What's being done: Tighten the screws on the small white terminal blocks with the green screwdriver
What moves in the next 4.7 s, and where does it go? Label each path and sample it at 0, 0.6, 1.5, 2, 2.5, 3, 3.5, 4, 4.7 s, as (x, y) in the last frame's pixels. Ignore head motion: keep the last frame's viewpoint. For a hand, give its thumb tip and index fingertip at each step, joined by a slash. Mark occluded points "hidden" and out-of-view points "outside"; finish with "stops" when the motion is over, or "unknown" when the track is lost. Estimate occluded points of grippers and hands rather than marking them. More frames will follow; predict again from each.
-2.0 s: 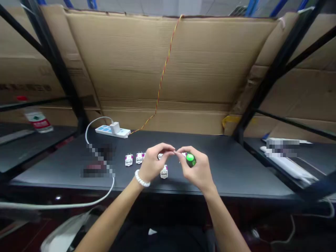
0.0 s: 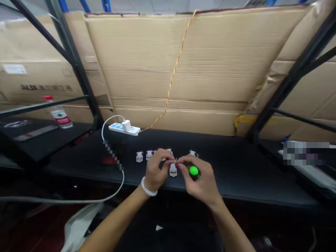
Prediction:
green and black screwdriver: (194, 172) (197, 166) (208, 165) (208, 165) (208, 165) (208, 164) (211, 164) (202, 157) (194, 158)
small white terminal block: (173, 170) (173, 170) (174, 170) (173, 170) (173, 171) (173, 171) (174, 172) (178, 175) (178, 175)
left hand: (172, 159)/(174, 162) (172, 162)/(176, 164) (172, 172)/(174, 176) (170, 171)/(172, 175) (169, 171)/(170, 176) (169, 172)/(170, 177) (170, 172)/(171, 176) (174, 177)/(175, 180) (174, 177)/(175, 181)
right hand: (180, 166)/(178, 167) (184, 162)/(181, 163) (194, 158)/(191, 160) (194, 159)/(192, 160) (194, 158)/(192, 159) (194, 159)/(192, 159) (197, 158)/(195, 157) (205, 152)/(207, 144) (192, 155)/(195, 146)

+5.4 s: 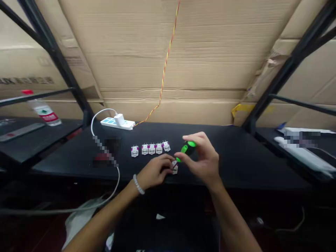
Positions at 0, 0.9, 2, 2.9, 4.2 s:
green and black screwdriver: (183, 152) (176, 148) stops
right hand: (178, 153)/(181, 138) (176, 144)/(173, 131) (175, 147)/(172, 135) (176, 146)/(171, 136) (182, 149)/(173, 133)

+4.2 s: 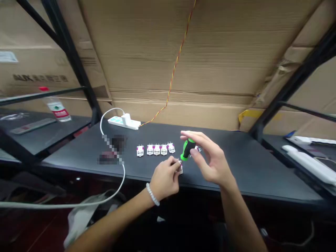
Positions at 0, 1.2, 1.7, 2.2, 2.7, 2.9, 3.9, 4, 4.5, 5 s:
green and black screwdriver: (186, 151) (183, 151) (184, 152) (184, 152) (184, 152) (184, 151) (183, 152) (183, 152) (233, 147) (261, 148)
left hand: (176, 173)/(180, 172) (176, 173)/(179, 172) (176, 173)/(180, 172) (176, 173)/(180, 173) (176, 174)/(180, 172) (176, 174)/(180, 172) (175, 173)/(179, 172) (175, 173)/(180, 172) (173, 165)/(179, 162) (186, 153)/(190, 155)
right hand: (190, 151)/(182, 135) (184, 149)/(177, 135) (186, 151)/(180, 133) (182, 151)/(179, 135) (180, 150)/(179, 137) (186, 149)/(180, 132) (181, 150)/(178, 140) (179, 151)/(178, 140) (238, 142)/(251, 129) (271, 142)/(294, 130)

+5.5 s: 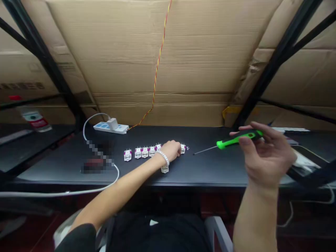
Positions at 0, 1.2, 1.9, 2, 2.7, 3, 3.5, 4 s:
green and black screwdriver: (230, 142) (220, 144) (199, 149) (194, 150) (183, 153) stops
left hand: (175, 154)/(179, 155) (165, 165)/(166, 171) (166, 169)/(168, 172) (165, 169)/(168, 173) (170, 170)/(171, 173) (170, 171)/(172, 173) (171, 171)/(172, 173) (173, 172)/(174, 174)
right hand: (235, 137)/(252, 123) (224, 141)/(238, 126) (201, 147)/(207, 131) (196, 149)/(201, 133) (184, 151)/(184, 134) stops

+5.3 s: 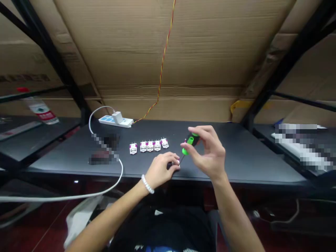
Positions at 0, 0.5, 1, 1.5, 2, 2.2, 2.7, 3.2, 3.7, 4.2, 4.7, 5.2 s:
right hand: (185, 145)/(187, 129) (182, 148)/(183, 134) (184, 146)/(185, 133) (187, 147)/(186, 130) (191, 145)/(190, 127) (192, 143)/(190, 129) (191, 144)/(189, 128) (188, 145)/(186, 130) (186, 147)/(187, 131) (190, 146)/(185, 131) stops

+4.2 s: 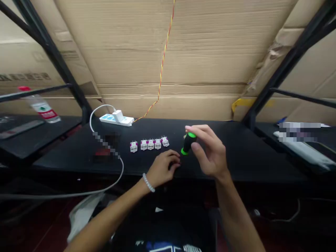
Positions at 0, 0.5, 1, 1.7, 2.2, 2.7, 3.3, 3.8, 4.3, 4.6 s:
right hand: (189, 144)/(184, 129) (193, 143)/(186, 128) (191, 144)/(186, 126) (185, 144)/(192, 126) (188, 142)/(185, 127) (185, 144)/(184, 128) (184, 143)/(186, 129) (183, 143)/(186, 130) (183, 143)/(187, 128) (190, 143)/(185, 126)

